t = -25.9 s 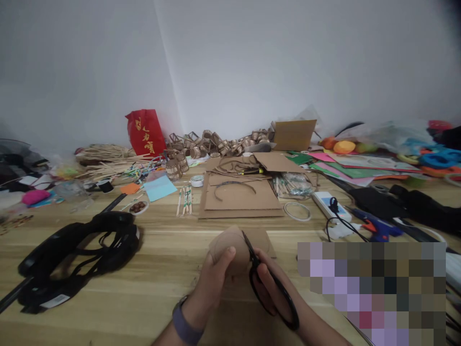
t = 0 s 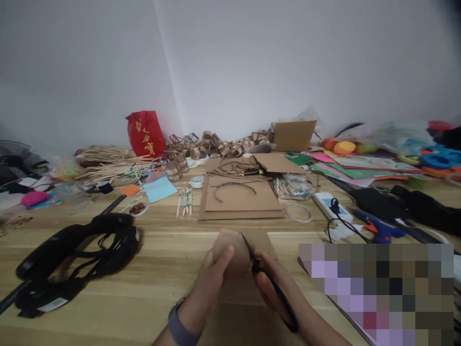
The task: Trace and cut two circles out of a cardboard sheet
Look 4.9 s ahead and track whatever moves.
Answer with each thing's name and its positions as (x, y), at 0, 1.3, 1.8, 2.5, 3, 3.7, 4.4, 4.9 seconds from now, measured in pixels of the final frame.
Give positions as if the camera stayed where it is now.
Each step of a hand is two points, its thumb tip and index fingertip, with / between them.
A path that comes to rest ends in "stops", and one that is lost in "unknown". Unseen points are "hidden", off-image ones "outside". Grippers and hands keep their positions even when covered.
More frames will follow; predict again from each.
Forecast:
right hand: (256, 272)/(246, 265) (259, 272)/(254, 286) (259, 273)/(257, 289) (260, 275)/(257, 290) (264, 275)/(256, 287) (264, 274)/(257, 290) (260, 272)/(256, 288) (262, 273)/(254, 286)

